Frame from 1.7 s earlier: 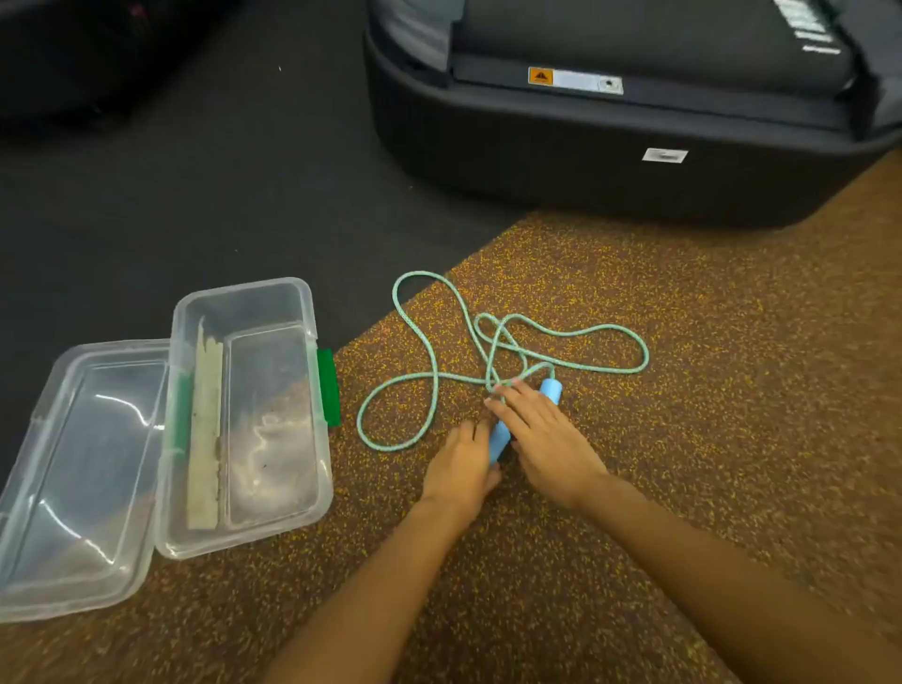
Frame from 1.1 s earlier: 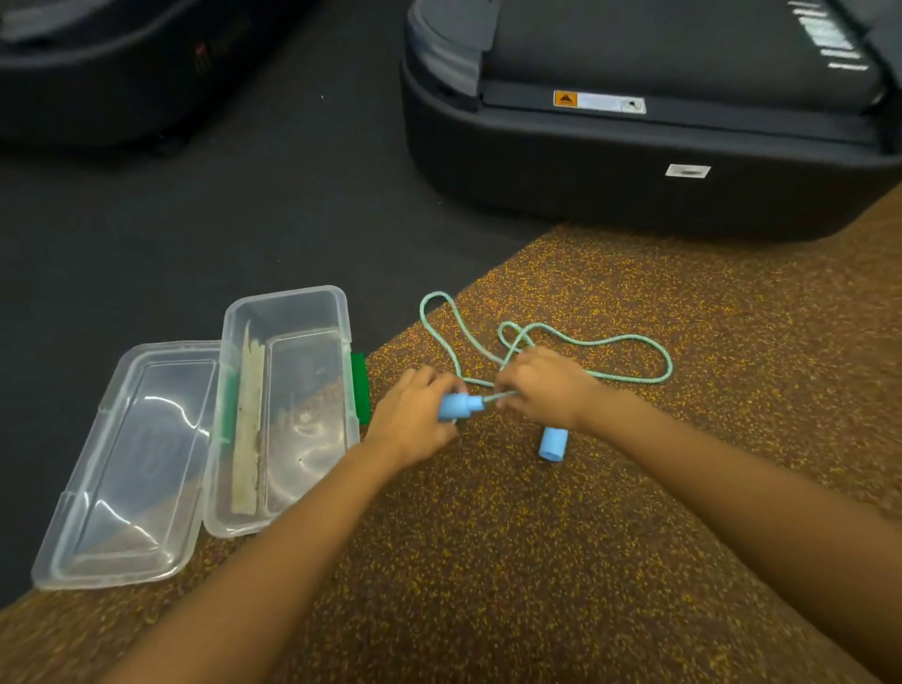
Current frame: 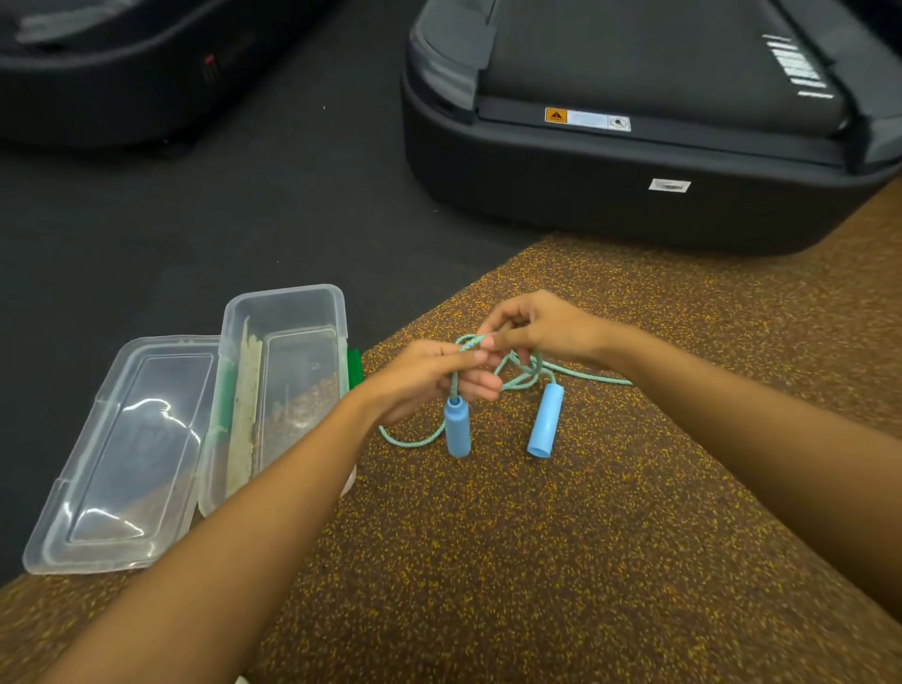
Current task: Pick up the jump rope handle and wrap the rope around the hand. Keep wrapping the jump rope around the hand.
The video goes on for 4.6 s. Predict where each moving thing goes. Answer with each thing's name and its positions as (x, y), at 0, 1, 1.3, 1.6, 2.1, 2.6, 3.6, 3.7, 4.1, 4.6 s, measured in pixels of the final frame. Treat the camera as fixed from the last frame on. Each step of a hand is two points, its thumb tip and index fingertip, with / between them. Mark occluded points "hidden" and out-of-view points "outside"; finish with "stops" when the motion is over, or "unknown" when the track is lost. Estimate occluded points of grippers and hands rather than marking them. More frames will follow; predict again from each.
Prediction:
green jump rope with blue handles: (505, 374) (496, 373) (501, 380) (492, 375) (440, 370) (476, 376) (475, 372) (473, 372) (452, 362) (452, 353)
left hand: (485, 357)/(501, 366) (492, 350)/(524, 372) (488, 323)/(530, 352) (422, 270)/(470, 279) (416, 267)/(473, 287) (456, 271)/(533, 349) (424, 260)/(538, 327) (432, 263)/(533, 321) (384, 254)/(497, 297) (375, 248)/(492, 293)
right hand: (482, 346)/(478, 343) (488, 334)/(489, 340) (507, 338)/(501, 350) (509, 383)/(506, 402) (438, 396)/(442, 418) (461, 315)/(484, 341) (487, 305)/(484, 334) (501, 322)/(479, 336) (489, 366)/(481, 387) (460, 396)/(482, 403)

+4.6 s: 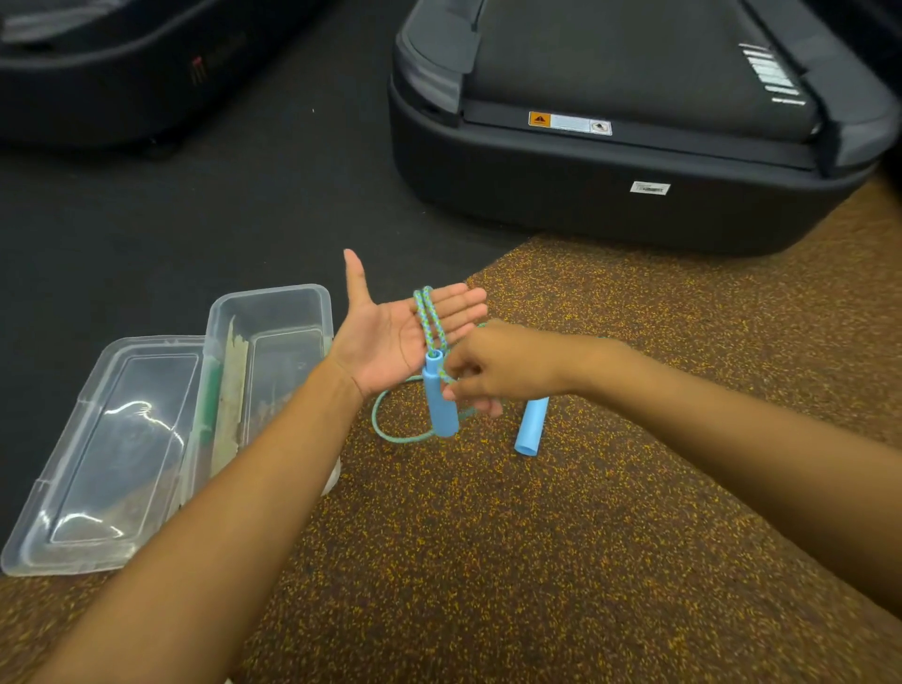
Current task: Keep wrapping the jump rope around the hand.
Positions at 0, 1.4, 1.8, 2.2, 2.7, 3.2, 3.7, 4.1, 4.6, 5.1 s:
green jump rope with blue handles: (434, 350) (450, 354) (415, 311) (424, 319) (452, 359) (465, 370) (437, 331) (421, 316) (435, 338) (459, 375)
left hand: (357, 246)/(473, 291) (379, 241)/(511, 303) (301, 225)/(432, 234) (313, 229)/(438, 258) (401, 246)/(501, 336) (432, 264)/(530, 369) (350, 238)/(487, 285) (323, 235)/(451, 264) (369, 244)/(469, 309) (441, 283)/(503, 390)
right hand: (440, 391)/(462, 397) (467, 290)/(459, 310) (468, 344)/(456, 360) (443, 350)/(435, 369) (437, 308)/(469, 340) (442, 309)/(469, 310) (470, 310)/(466, 335) (459, 363)/(449, 384) (452, 368)/(459, 382) (470, 333)/(463, 317)

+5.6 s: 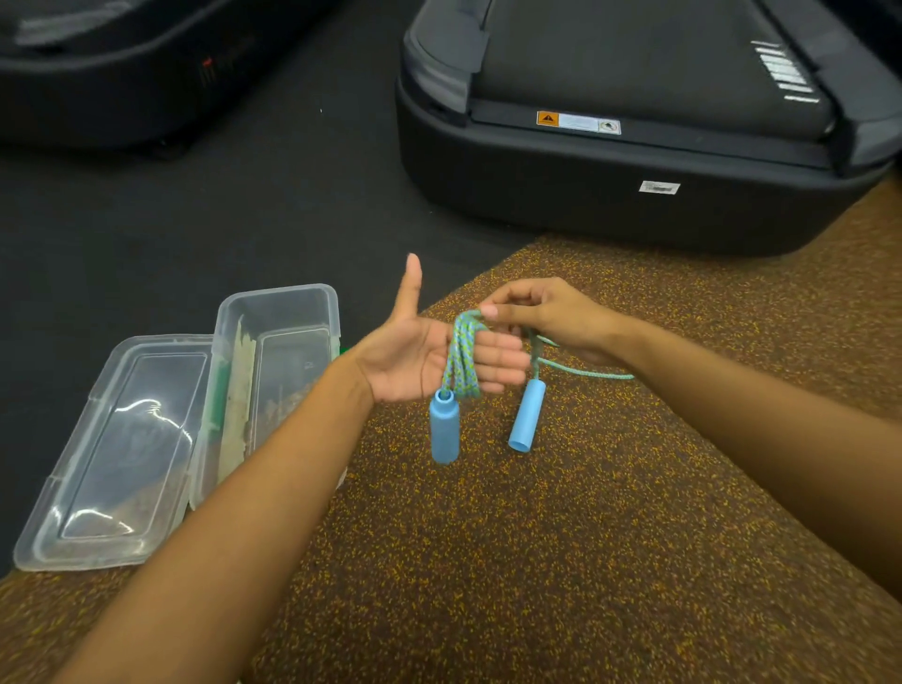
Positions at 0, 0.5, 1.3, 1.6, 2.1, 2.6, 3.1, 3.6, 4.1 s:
green jump rope with blue handles: (465, 360) (435, 327) (430, 322) (451, 353) (469, 378) (439, 331) (413, 300) (402, 286) (431, 315)
left hand: (422, 258)/(523, 356) (354, 242)/(483, 290) (359, 238)/(469, 293) (409, 253)/(503, 345) (445, 267)/(528, 387) (362, 233)/(503, 302) (314, 227)/(450, 253) (298, 231)/(419, 242) (367, 234)/(475, 296)
right hand: (483, 315)/(477, 318) (478, 346)/(473, 368) (429, 376)/(436, 393) (445, 345)/(473, 351) (460, 320)/(486, 324) (489, 309)/(499, 341) (482, 355)/(467, 371) (462, 393)/(473, 408) (430, 342)/(448, 344)

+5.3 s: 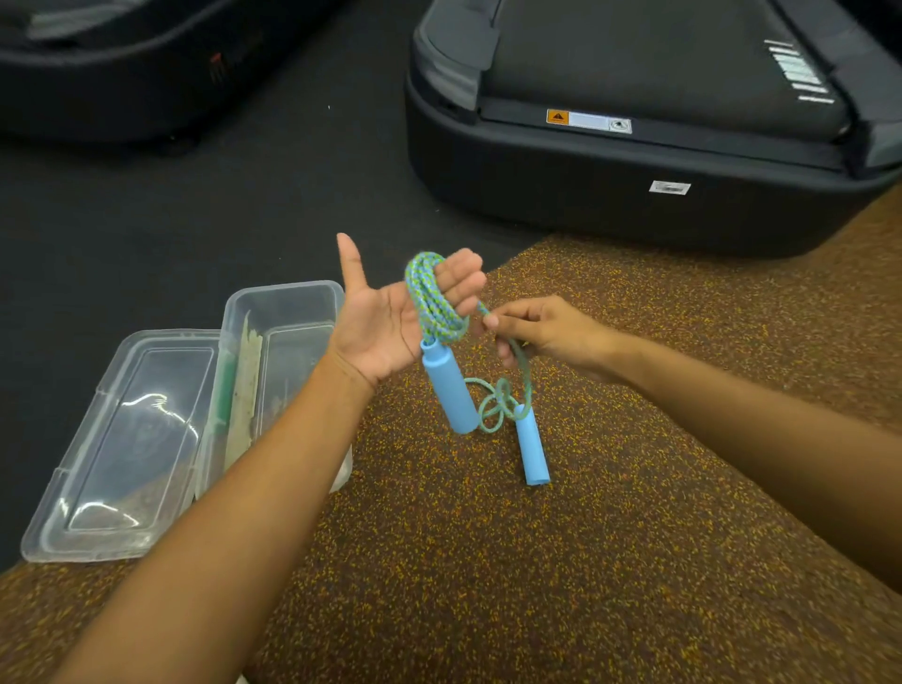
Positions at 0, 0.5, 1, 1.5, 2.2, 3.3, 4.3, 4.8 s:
green jump rope with blue handles: (437, 307) (396, 271) (445, 300) (479, 333) (417, 272) (471, 364) (425, 315) (421, 278)
left hand: (348, 231)/(487, 264) (289, 220)/(417, 226) (350, 215)/(494, 261) (416, 235)/(545, 316) (308, 214)/(445, 220) (438, 258)/(518, 367) (346, 226)/(465, 295) (317, 208)/(461, 236)
right hand: (485, 324)/(473, 335) (475, 408)/(473, 429) (473, 308)/(466, 261) (490, 262)/(494, 295) (466, 372)/(469, 391) (472, 325)/(484, 327) (492, 339)/(473, 335) (477, 387)/(467, 394)

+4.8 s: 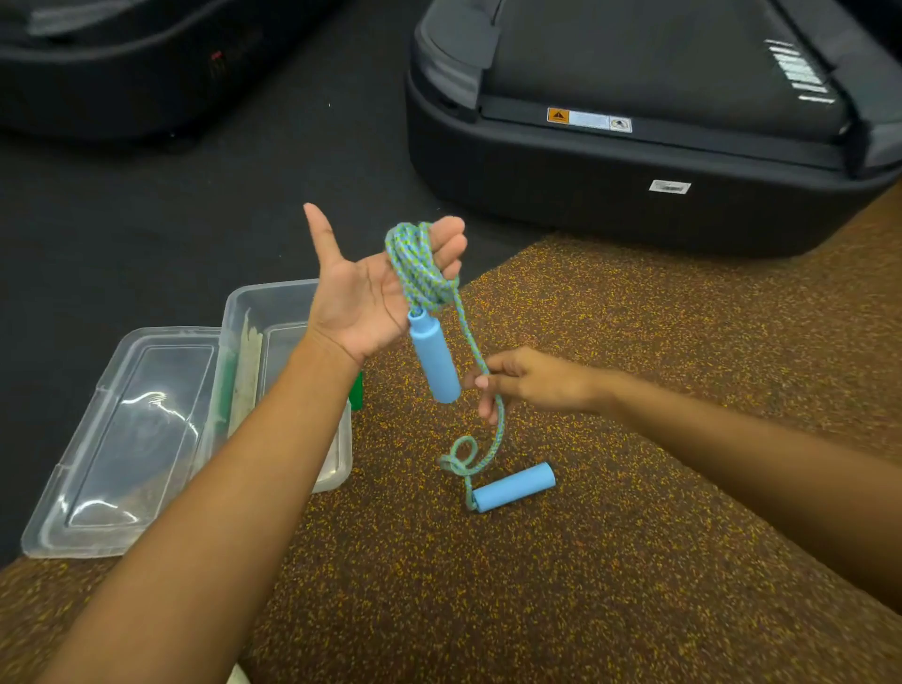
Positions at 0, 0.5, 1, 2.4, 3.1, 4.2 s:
green jump rope with blue handles: (421, 275) (424, 274) (454, 325) (424, 279) (413, 266) (466, 352)
left hand: (319, 205)/(462, 234) (323, 203)/(450, 242) (407, 228)/(496, 331) (341, 207)/(462, 246) (320, 201)/(438, 232) (445, 244)/(517, 362)
right hand: (477, 385)/(467, 392) (444, 371)/(478, 380) (467, 329)/(480, 329) (472, 358)/(465, 378) (455, 378)/(469, 397) (482, 321)/(489, 309)

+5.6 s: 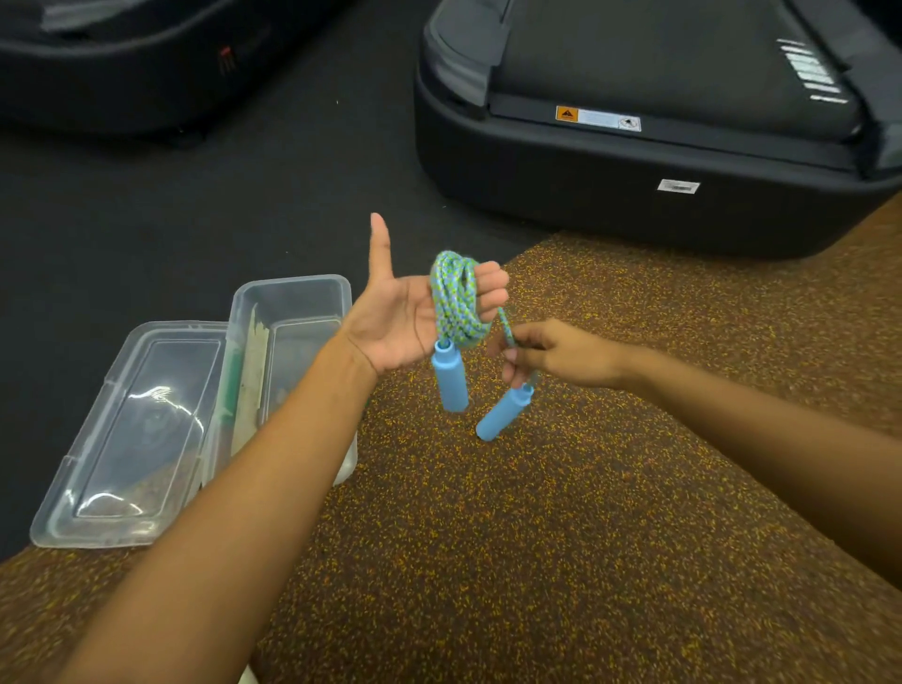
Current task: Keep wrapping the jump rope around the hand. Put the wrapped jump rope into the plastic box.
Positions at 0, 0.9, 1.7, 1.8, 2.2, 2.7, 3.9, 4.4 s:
green jump rope with blue handles: (458, 300) (462, 323) (475, 380) (473, 377) (467, 373) (458, 372) (482, 359) (486, 334)
left hand: (385, 219)/(507, 280) (405, 235)/(504, 319) (478, 285)/(518, 390) (482, 284)/(511, 387) (480, 280)/(479, 368) (470, 282)/(461, 361) (508, 302)/(497, 345) (476, 283)/(487, 311)
right hand: (507, 354)/(492, 358) (479, 374)/(498, 381) (496, 355)/(486, 328) (495, 350)/(487, 319) (491, 341)/(466, 330) (470, 354)/(451, 355) (487, 349)/(478, 350) (491, 325)/(485, 321)

